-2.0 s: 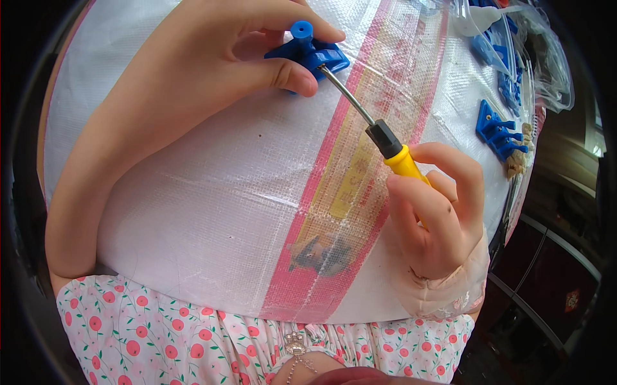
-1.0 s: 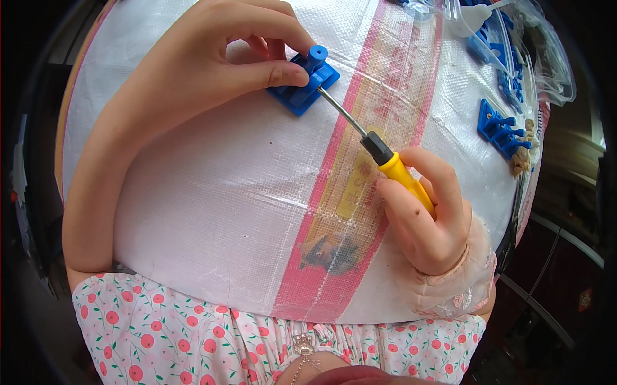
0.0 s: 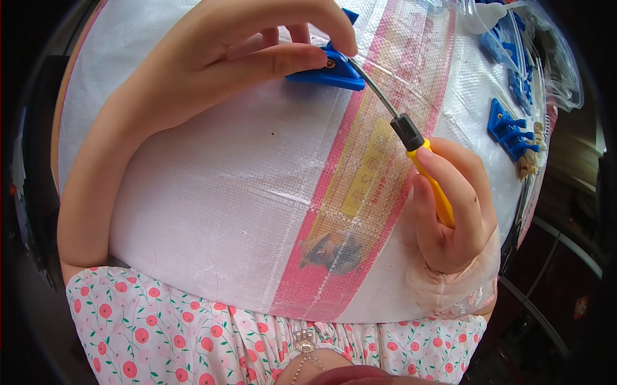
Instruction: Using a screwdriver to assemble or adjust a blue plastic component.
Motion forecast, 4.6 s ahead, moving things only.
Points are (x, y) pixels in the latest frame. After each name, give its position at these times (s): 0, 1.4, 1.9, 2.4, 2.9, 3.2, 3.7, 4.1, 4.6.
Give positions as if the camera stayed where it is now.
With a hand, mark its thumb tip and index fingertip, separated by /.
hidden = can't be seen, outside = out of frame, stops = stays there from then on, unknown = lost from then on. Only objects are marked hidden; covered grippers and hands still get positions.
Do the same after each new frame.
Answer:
yellow-handled screwdriver: (407, 133) (415, 144) (408, 144) (407, 154) (411, 171) (406, 169) (413, 143) (424, 120) (416, 126)
blue plastic base with lever: (330, 65) (333, 59) (321, 60) (317, 67) (321, 85) (309, 88) (322, 74) (334, 81) (323, 90)
left hand: (307, 84)/(339, 50) (298, 78)/(319, 48) (302, 79)/(317, 59) (293, 86)/(301, 64) (299, 109)/(305, 93) (293, 102)/(283, 92) (298, 94)/(294, 82) (307, 125)/(312, 94) (305, 89)/(330, 59)
right hand: (413, 173)/(415, 150) (421, 183)/(428, 170) (411, 188)/(414, 171) (417, 202)/(410, 188) (418, 218)/(409, 211) (411, 213)/(406, 210) (425, 185)/(431, 167) (441, 163)/(443, 143) (433, 167)/(435, 149)

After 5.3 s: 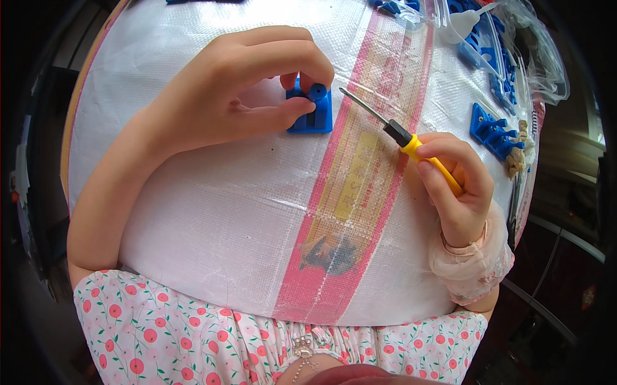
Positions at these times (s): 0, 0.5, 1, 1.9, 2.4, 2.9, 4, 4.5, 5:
yellow-handled screwdriver: (399, 135) (400, 133) (399, 135) (398, 141) (399, 141) (399, 139) (389, 152) (393, 148) (391, 147)
blue plastic base with lever: (312, 108) (314, 105) (313, 108) (308, 92) (302, 90) (309, 96) (305, 86) (309, 95) (310, 96)
left hand: (300, 107)/(320, 94) (311, 104)/(334, 83) (307, 110)/(315, 101) (282, 99)/(312, 73) (271, 100)/(300, 69) (299, 102)/(313, 76) (292, 116)/(328, 68) (276, 118)/(334, 88) (281, 117)/(336, 84)
right hand: (421, 171)/(418, 151) (424, 169)/(419, 148) (420, 169)/(417, 147) (417, 177)/(416, 157) (419, 180)/(418, 158) (419, 176)/(418, 155) (414, 184)/(409, 167) stops

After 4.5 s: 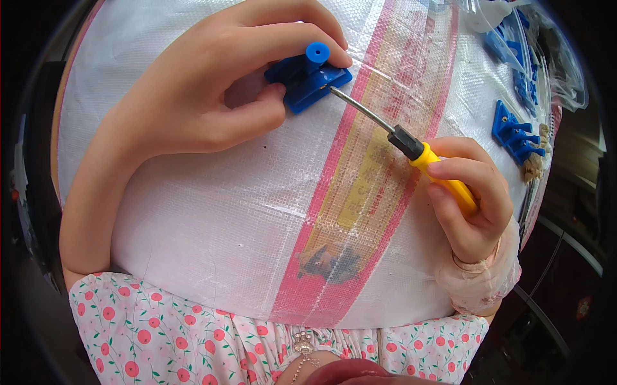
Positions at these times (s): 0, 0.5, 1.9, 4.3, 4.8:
yellow-handled screwdriver: (407, 143) (404, 143) (409, 159) stops
blue plastic base with lever: (309, 79) (311, 80) (317, 101) (309, 108) (310, 107)
left hand: (270, 106)/(341, 71) (276, 105)/(343, 66) (288, 143)/(334, 86) (295, 133)/(329, 91) (294, 134)/(327, 92)

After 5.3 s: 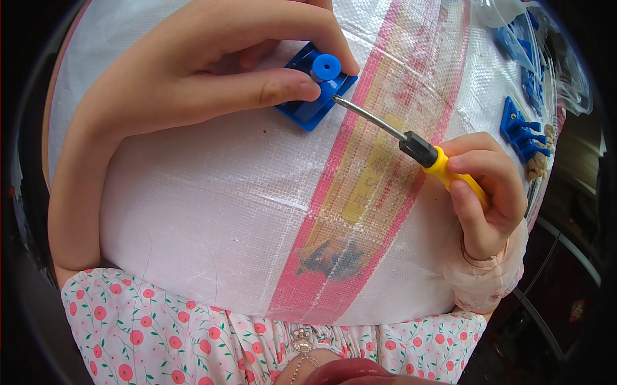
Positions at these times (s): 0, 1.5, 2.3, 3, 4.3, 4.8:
yellow-handled screwdriver: (418, 149) (425, 166) (421, 168) (437, 155) (426, 138) (424, 141)
left hand: (286, 113)/(329, 75) (290, 110)/(336, 77) (292, 113)/(336, 76) (292, 107)/(340, 75) stops
right hand: (441, 186)/(446, 164) (430, 207)/(451, 199) (439, 209)/(454, 204) (446, 195)/(466, 190) (455, 182)/(471, 142) (451, 175)/(469, 133)

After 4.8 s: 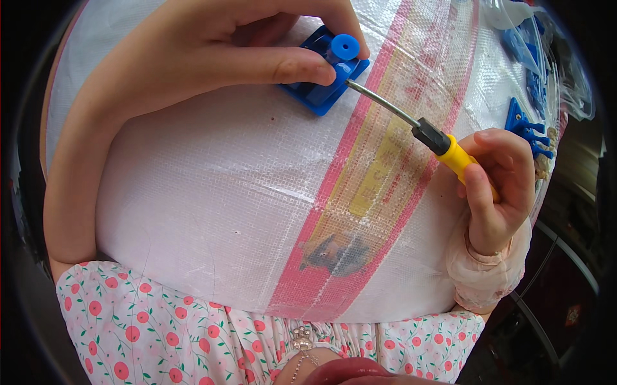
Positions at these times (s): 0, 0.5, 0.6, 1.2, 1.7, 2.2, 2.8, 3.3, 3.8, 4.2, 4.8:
yellow-handled screwdriver: (431, 137) (421, 134) stops
blue plastic base with lever: (328, 73) (327, 69) (327, 68) (324, 69) (326, 67) (323, 59) (321, 59) (325, 61) stops
left hand: (304, 97)/(342, 61) (307, 97)/(346, 64) (304, 96)/(342, 63) (305, 95)/(343, 62) (309, 100)/(348, 64) (322, 92)/(358, 66) (316, 92)/(349, 68) (318, 92)/(355, 66) (319, 94)/(356, 62) unknown
right hand: (456, 172)/(476, 131) (438, 170)/(458, 145) (438, 170)/(457, 144) (436, 170)/(452, 147) (440, 170)/(451, 149) (447, 167)/(452, 141) (437, 168)/(450, 149) stops

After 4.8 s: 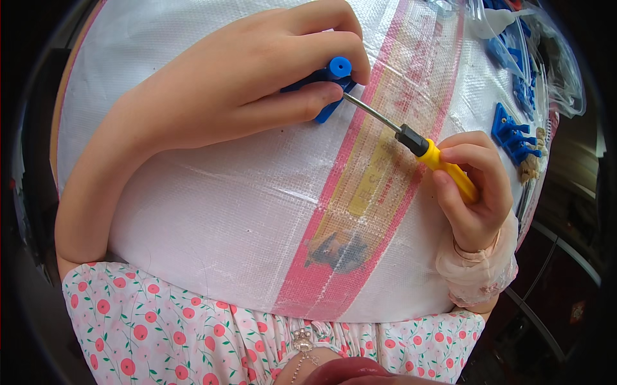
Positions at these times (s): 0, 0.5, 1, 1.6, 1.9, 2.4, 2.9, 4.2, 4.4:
yellow-handled screwdriver: (413, 141) (415, 141) (415, 139) (431, 138) (461, 132) (428, 168) (423, 166) (458, 168) (457, 143)
blue plastic base with lever: (329, 80) (327, 81) (327, 80) (326, 80) (299, 111) (268, 163) (275, 164) (287, 160) (282, 158)
left hand: (322, 111)/(351, 87) (326, 109)/(352, 88) (323, 112)/(353, 86) (321, 112)/(356, 82) (273, 129)/(318, 130) (242, 171)/(262, 146) (244, 172)/(268, 145) (253, 171)/(275, 145) (254, 170)/(276, 144)
right hand: (431, 174)/(441, 152) (435, 174)/(445, 152) (429, 175)/(446, 157) (449, 174)/(464, 162) (463, 174)/(485, 157) (429, 196)/(454, 182) (422, 197)/(446, 184) (441, 198)/(474, 183) (452, 187)/(480, 165)

